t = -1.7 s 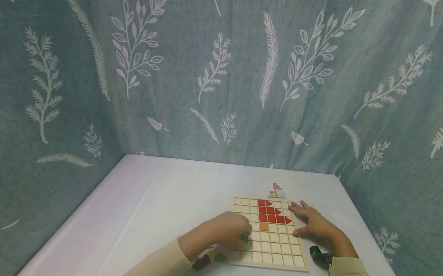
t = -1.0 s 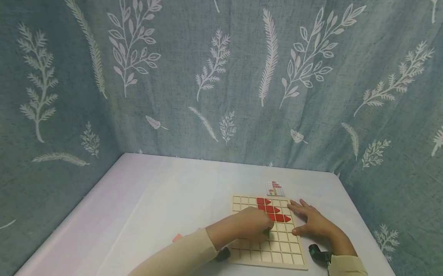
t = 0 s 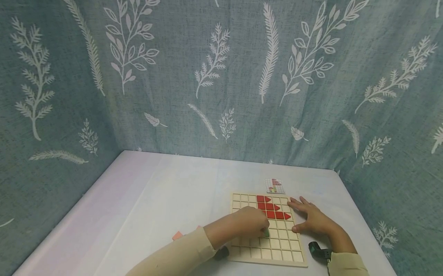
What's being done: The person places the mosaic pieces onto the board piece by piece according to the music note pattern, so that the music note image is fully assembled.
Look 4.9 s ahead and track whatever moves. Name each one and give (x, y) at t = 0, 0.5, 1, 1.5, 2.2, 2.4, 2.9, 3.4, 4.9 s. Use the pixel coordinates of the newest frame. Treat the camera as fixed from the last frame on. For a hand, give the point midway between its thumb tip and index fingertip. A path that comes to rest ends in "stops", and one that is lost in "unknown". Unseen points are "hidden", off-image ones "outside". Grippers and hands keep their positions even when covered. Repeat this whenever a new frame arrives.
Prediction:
orange square tile: hidden hidden hidden hidden hidden hidden hidden (198, 226) (228, 223)
left hand: (256, 233) (249, 229) (232, 226) (219, 225) (204, 233) (201, 235) (198, 231) (196, 232) (226, 226)

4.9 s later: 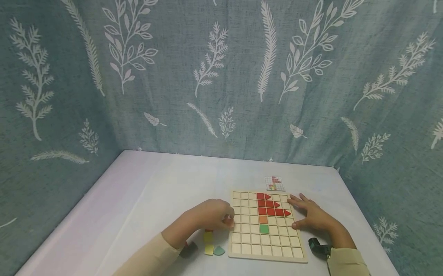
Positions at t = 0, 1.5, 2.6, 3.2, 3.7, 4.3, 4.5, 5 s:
orange square tile: (228, 221) (261, 238) (267, 241) stops
left hand: (226, 224) (257, 238) (264, 241) (252, 235) (229, 232) (205, 228) (205, 228) (209, 229)

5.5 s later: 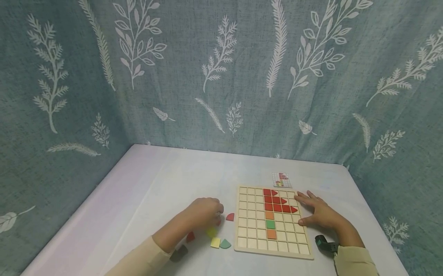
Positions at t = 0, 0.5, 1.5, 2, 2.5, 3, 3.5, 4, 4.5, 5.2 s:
red quarter-circle tile: hidden hidden (261, 236) (275, 246) stops
left hand: (215, 219) (218, 221) (254, 238) (269, 245) (266, 244) (268, 247) (267, 244) (273, 241) (269, 235) (230, 217)

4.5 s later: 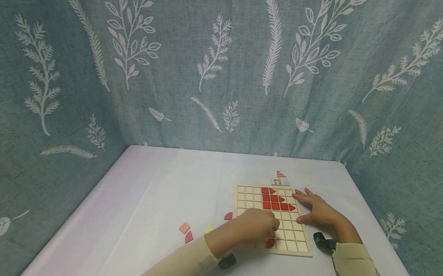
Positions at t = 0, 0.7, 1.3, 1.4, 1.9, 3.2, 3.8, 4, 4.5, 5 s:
red quarter-circle tile: (228, 216) (228, 216) (228, 216) (228, 216) (229, 216) (244, 214) (259, 220) stops
left hand: (267, 233) (228, 217) (206, 217) (204, 217) (222, 217) (240, 216) (254, 223) (256, 224) (254, 225) (251, 220)

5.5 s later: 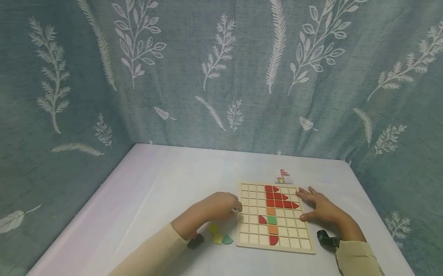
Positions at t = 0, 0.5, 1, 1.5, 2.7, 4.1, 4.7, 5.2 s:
yellow square tile: (215, 229) (215, 229) (215, 229) (217, 222) (263, 229) stops
left hand: (232, 213) (215, 223) (208, 229) (215, 224) (257, 229) (224, 231) (211, 240) (212, 237)

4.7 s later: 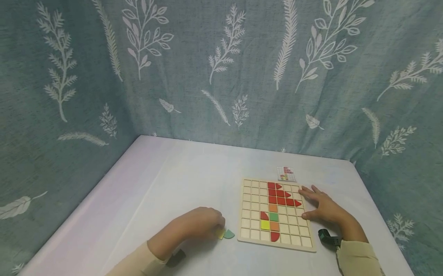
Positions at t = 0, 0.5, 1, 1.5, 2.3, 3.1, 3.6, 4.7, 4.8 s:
yellow square tile: (221, 233) (223, 229) (227, 223) (242, 224) (266, 233) stops
left hand: (212, 233) (213, 231) (222, 224) (235, 225) (256, 233) (257, 232) (258, 224) stops

